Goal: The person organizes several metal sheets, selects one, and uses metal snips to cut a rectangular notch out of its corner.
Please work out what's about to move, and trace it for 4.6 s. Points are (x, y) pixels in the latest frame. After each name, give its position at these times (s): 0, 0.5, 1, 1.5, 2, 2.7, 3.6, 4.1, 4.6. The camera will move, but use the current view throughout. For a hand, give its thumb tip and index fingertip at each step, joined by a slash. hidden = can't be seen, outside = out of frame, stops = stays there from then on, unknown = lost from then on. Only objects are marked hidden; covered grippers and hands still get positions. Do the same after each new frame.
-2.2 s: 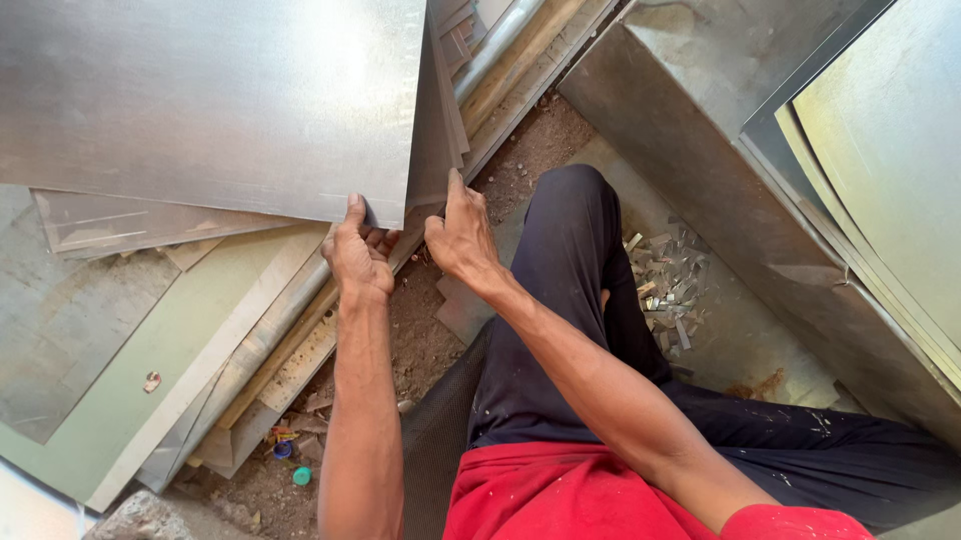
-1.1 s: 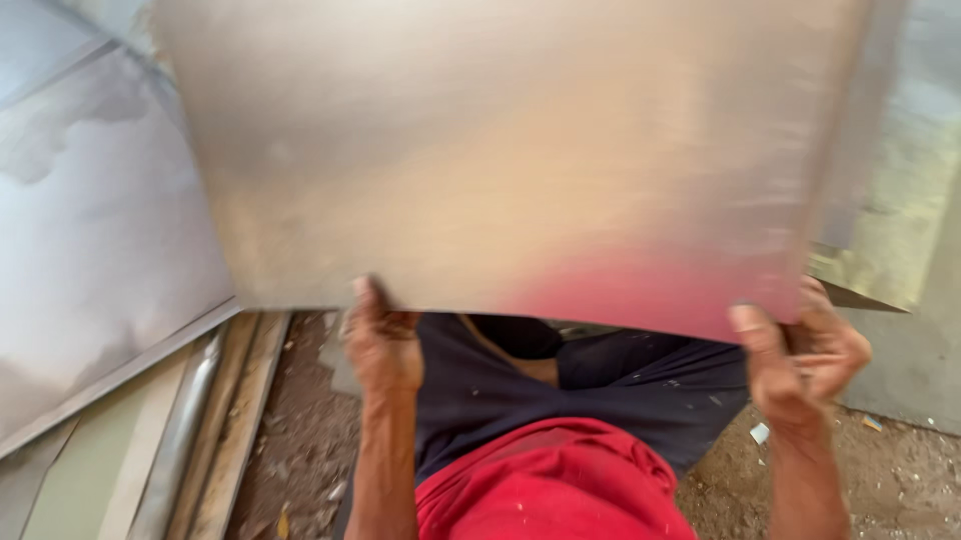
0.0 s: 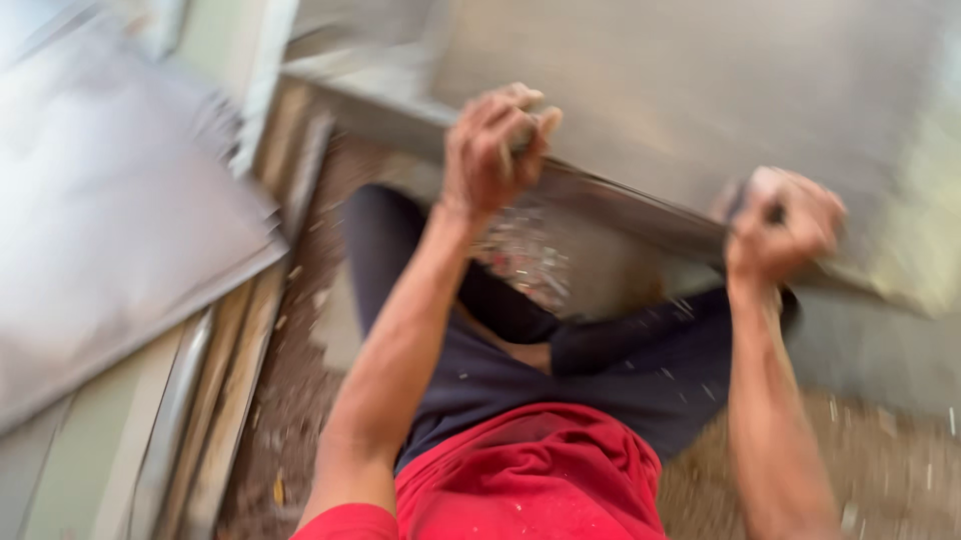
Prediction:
metal sheet: (691, 83) (504, 91) (504, 91) (504, 91) (504, 91) hidden hidden hidden hidden
metal sheet: (105, 225) outside (31, 292) (5, 329) outside (640, 122) (727, 129) (615, 69) (615, 69)
metal sheet: hidden hidden hidden hidden hidden (175, 186) (175, 186) outside (76, 269)
left hand: (546, 120)/(527, 132) (228, 276)/(240, 264) (201, 261)/(175, 253) (230, 325)/(236, 333) (164, 319)/(162, 318) (421, 247)/(433, 268) (573, 170)/(566, 162) (210, 276)/(221, 281) (87, 413)/(138, 382)
right hand: (765, 177)/(768, 186) (275, 257)/(261, 227) (294, 294)/(285, 233) (273, 298)/(229, 259) (205, 248)/(212, 261) (849, 305)/(854, 307) (785, 234)/(785, 212) (264, 234)/(267, 233) (256, 266)/(256, 228)

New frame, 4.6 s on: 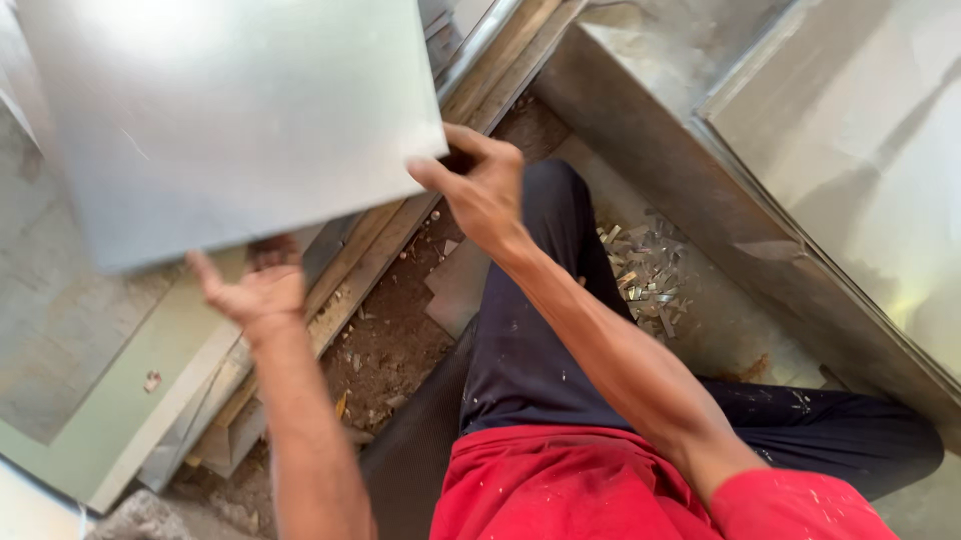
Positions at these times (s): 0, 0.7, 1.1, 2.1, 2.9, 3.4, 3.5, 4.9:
metal sheet: (240, 105) (877, 204) (886, 206) (823, 102) (823, 102) (823, 102) (823, 102) hidden
dented metal sheet: hidden (552, 101) (552, 101) (206, 83) (181, 122) (203, 117) (201, 102) (796, 206)
left hand: (187, 243)/(229, 235) (763, 256)/(742, 280) (848, 229)/(813, 231) (378, 132)/(388, 142) (360, 199)/(372, 208) (393, 188)/(410, 199) (363, 209)/(386, 208) (811, 222)/(785, 221)
right hand: (416, 167)/(425, 132) (953, 454)/outside (929, 354)/(921, 350) (424, 24)/outside (450, 192)/(460, 158) (432, 161)/(447, 145) (418, 170)/(427, 148) (932, 387)/(918, 380)

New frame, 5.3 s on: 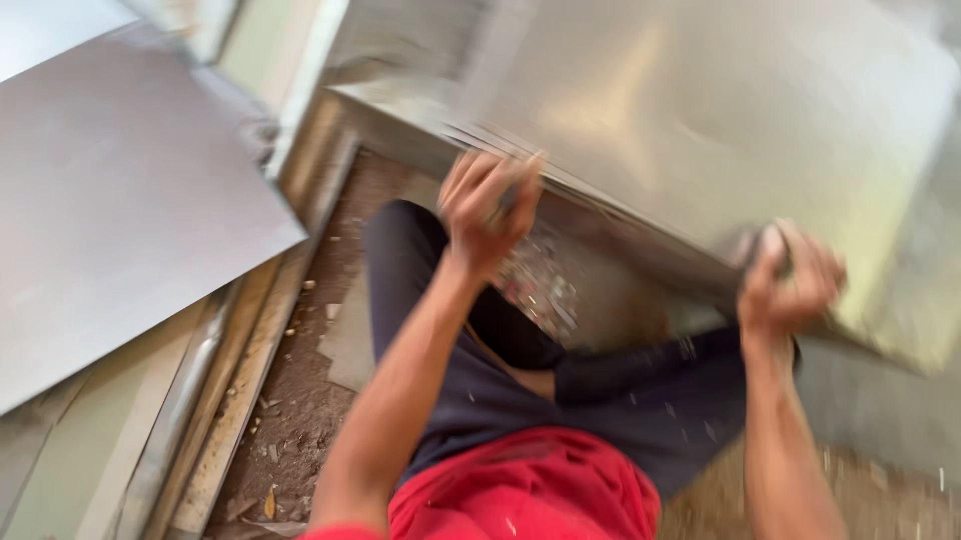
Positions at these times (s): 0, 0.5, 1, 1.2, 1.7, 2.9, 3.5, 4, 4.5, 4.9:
dented metal sheet: (698, 112) (648, 58) (648, 58) (648, 58) (648, 58) hidden hidden hidden hidden hidden
metal sheet: (113, 202) outside outside outside (3, 253) (671, 127) (702, 112) (673, 49) stops
metal sheet with streak marks: hidden hidden hidden hidden hidden (271, 158) (271, 158) (271, 158) outside outside
left hand: (522, 165)/(516, 167) (190, 237)/(197, 240) (148, 191)/(187, 206) (111, 188)/(150, 191) (165, 258)/(187, 242) (578, 225)/(556, 250) (596, 136)/(584, 136) (203, 175)/(248, 186) (202, 194)/(224, 185) (286, 326)/(284, 326)
right hand: (779, 240)/(777, 229) (278, 161)/(263, 132) (220, 143)/(213, 111) (222, 145)/(207, 109) (184, 282)/(196, 234) (829, 386)/(795, 359) (772, 210)/(763, 210) (245, 153)/(248, 98) (198, 143)/(209, 110) (291, 267)/(281, 242)

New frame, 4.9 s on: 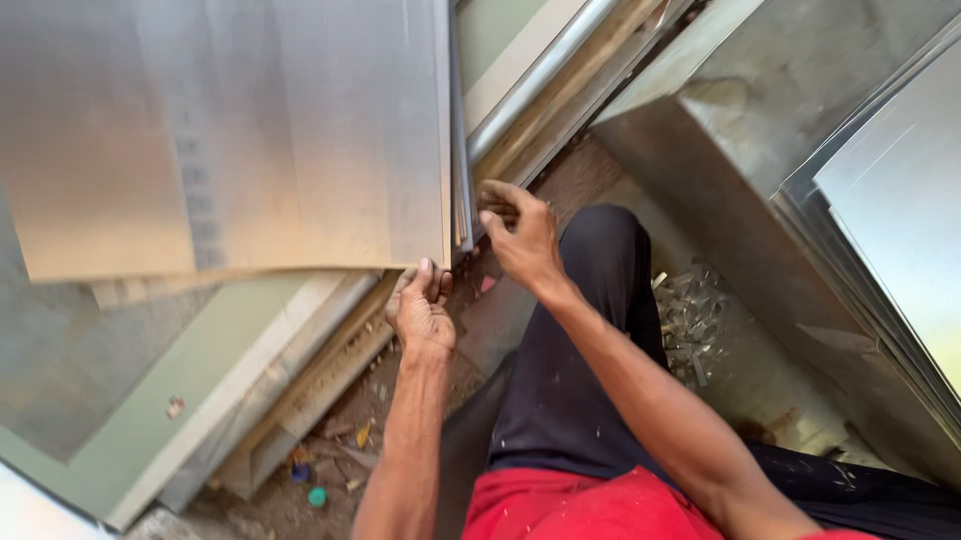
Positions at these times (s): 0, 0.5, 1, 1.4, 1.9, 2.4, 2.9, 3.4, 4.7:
metal sheet with streak marks: (225, 120) (165, 194) (425, 318) outside outside outside outside stops
metal sheet with streak marks: hidden hidden (410, 96) (410, 96) (410, 96) (410, 96) (255, 127) (273, 168) (296, 175)
left hand: (421, 263)/(417, 261) (390, 274)/(391, 267) (301, 308)/(325, 306) (722, 359)/(719, 345) (899, 390)/(826, 394) (944, 339)/(924, 326) (436, 232)/(438, 236) (396, 235)/(407, 238) (432, 337)/(425, 337)
right hand: (481, 218)/(481, 188) (425, 271)/(464, 229) (584, 341)/(583, 299) outside outside outside (562, 304)/(558, 288) (497, 290)/(489, 236) (465, 290)/(470, 280)

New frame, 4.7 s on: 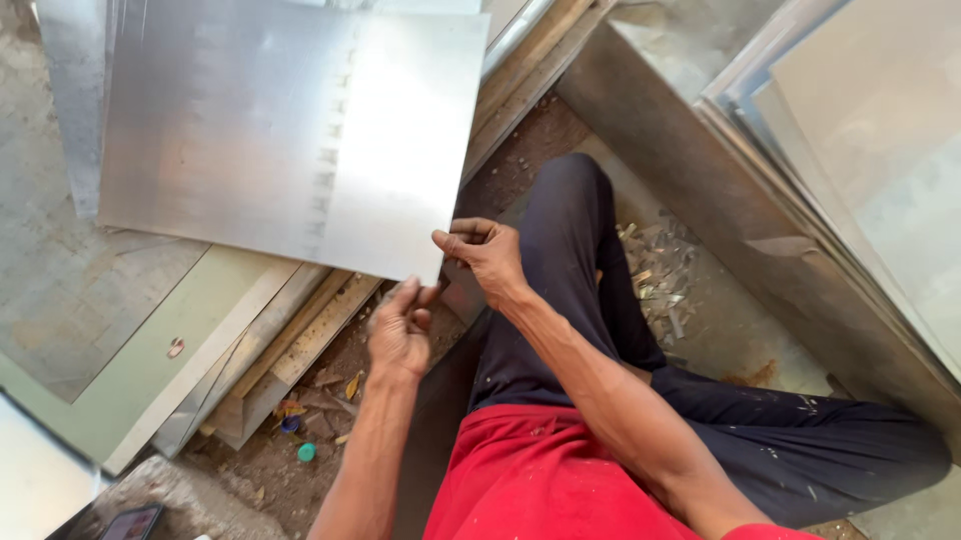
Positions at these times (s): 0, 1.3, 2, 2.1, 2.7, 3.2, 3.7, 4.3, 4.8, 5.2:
metal sheet with streak marks: (293, 135) (794, 243) outside outside (908, 182) (908, 182) (908, 182) (908, 182) hidden hidden
stained metal sheet: hidden (369, 60) (369, 60) (369, 60) (369, 60) (265, 113) (300, 103) (765, 218) outside outside
left hand: (413, 280)/(408, 280) (538, 277)/(542, 288) (932, 277)/(894, 276) (923, 250)/(883, 251) (429, 210)/(430, 209) (414, 177)/(438, 192) (443, 244)/(448, 239) (583, 272)/(599, 272) (919, 331)/(889, 309) outside/(916, 233)
right hand: (441, 238)/(447, 234) (846, 521)/(858, 525) outside outside (697, 286)/(697, 276) (497, 206)/(495, 193) (460, 206)/(465, 185) outside outside outside

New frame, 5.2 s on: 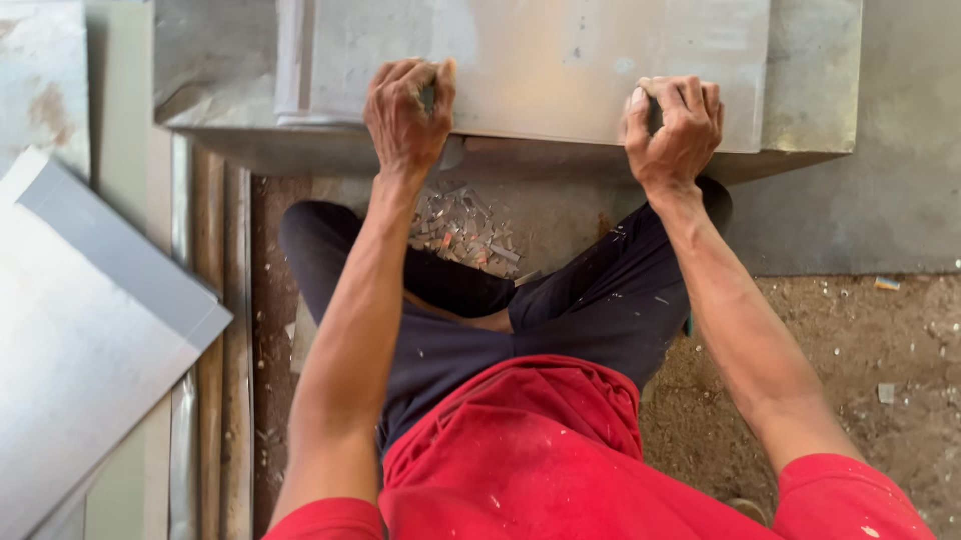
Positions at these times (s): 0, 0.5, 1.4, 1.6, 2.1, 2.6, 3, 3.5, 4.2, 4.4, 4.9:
stained metal sheet: (541, 52) (544, 101) (544, 101) (544, 101) (544, 101) (532, 55) (605, 65) (636, 76) stops
metal snips with teal handles: hidden hidden hidden hidden hidden hidden hidden (707, 349) (604, 356) (591, 344) (596, 336)
left hand: (444, 59)/(435, 81) (236, 523)/(240, 516) (343, 293)/(339, 284) (467, 274)/(434, 267) (590, 327)/(587, 319) (457, 85)/(434, 31) (515, 172)/(504, 149) (672, 317)/(677, 320) (574, 316)/(590, 371) (568, 299)/(588, 342) (404, 233)/(383, 226)
right hand: (644, 102)/(646, 90) (424, 312)/(400, 303) (470, 267)/(453, 239) (592, 308)/(591, 293) (728, 397)/(741, 381) (665, 324)/(672, 312) (667, 329)/(674, 331) (693, 405)/(689, 419) (608, 334)/(598, 323) (593, 340)/(574, 327) (590, 399)/(574, 385)

